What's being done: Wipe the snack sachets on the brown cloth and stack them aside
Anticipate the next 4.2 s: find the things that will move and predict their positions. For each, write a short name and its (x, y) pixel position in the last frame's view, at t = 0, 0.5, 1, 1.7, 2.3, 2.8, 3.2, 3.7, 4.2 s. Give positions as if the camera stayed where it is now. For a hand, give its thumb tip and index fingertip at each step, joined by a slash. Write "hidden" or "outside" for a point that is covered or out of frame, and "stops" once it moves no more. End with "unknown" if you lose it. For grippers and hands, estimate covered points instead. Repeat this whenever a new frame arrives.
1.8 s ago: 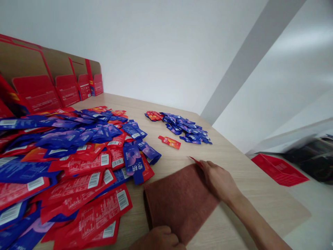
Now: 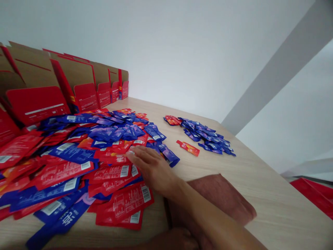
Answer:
red snack sachet: (173, 168) (113, 173) stops
red snack sachet: (189, 148) (182, 144) (193, 155) (204, 188) (226, 174) (187, 202) (215, 174) (219, 197) (201, 193)
right hand: (135, 168)/(126, 159) (179, 145)/(180, 138) (200, 164)/(192, 155) (208, 195)/(197, 180) (235, 182)/(225, 170) (188, 219)/(178, 201) (213, 177)/(209, 173) (226, 188)/(214, 177) (200, 203)/(191, 191)

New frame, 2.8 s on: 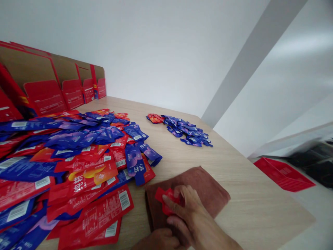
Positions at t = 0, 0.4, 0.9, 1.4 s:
red snack sachet: (169, 200) (195, 167) (198, 189) (182, 189)
right hand: (170, 217)/(161, 200) (194, 170)/(191, 167) (203, 179)/(194, 170) (182, 199)/(174, 188)

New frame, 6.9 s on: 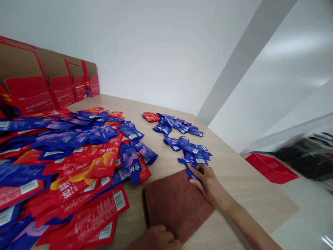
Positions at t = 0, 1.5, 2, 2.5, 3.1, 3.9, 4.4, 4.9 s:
blue snack sachet: (193, 174) (203, 172) (164, 198) (195, 175) (166, 201) (118, 167) (82, 165) (82, 165)
right hand: (190, 179)/(186, 167) (205, 176)/(197, 163) (162, 216)/(151, 197) (205, 184)/(191, 169) (165, 217)/(154, 196) (122, 152)/(128, 146) (168, 147)/(166, 138) (179, 133)/(174, 133)

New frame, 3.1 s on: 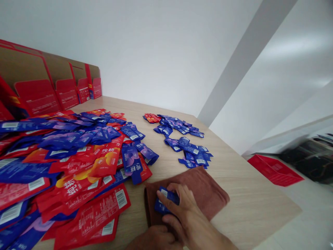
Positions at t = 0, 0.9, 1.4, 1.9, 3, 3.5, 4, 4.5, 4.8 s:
blue snack sachet: (166, 201) (120, 166) (86, 163) stops
blue snack sachet: (174, 144) (174, 144) (170, 143) (180, 145) (203, 177) (167, 200) (197, 181) (180, 212) (167, 199)
right hand: (165, 216)/(155, 196) (124, 151)/(130, 146) (169, 148)/(167, 139) (179, 134)/(174, 133) (206, 181)/(199, 168) (164, 217)/(155, 193) (194, 183)/(191, 169) (181, 197)/(177, 182) (168, 214)/(158, 194)

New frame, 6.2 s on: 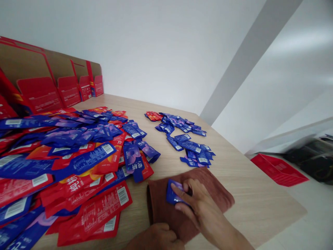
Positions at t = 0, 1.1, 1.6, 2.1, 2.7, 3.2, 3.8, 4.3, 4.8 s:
blue snack sachet: (176, 193) hidden (77, 169) stops
blue snack sachet: (191, 146) (191, 146) (187, 147) (188, 141) (172, 200) (189, 176) (191, 197) (169, 197) (192, 178)
left hand: outside outside/(176, 247) unknown
right hand: (177, 202)/(170, 187) (96, 162)/(104, 163) (181, 144)/(183, 141) (191, 141)/(191, 144) (173, 212)/(161, 194) (188, 187)/(182, 175) (196, 183)/(188, 180) (170, 210)/(166, 205) (189, 184)/(191, 178)

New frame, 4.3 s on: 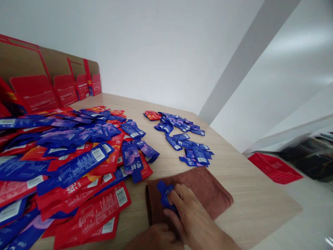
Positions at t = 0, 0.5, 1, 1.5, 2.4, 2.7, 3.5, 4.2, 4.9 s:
blue snack sachet: (168, 197) (191, 177) (180, 202) (180, 184) (99, 160) (77, 157) stops
blue snack sachet: (174, 142) (174, 142) (174, 142) (174, 142) (174, 142) (174, 142) (172, 143) (168, 192) (181, 202)
left hand: outside outside outside outside outside outside/(176, 249) outside outside outside
right hand: (169, 210)/(165, 205) (188, 184)/(190, 177) (184, 192)/(178, 183) (182, 193)/(176, 180) (100, 147)/(111, 155) (107, 157)/(108, 154) (175, 140)/(174, 143) (171, 201)/(161, 185) (184, 183)/(180, 171)

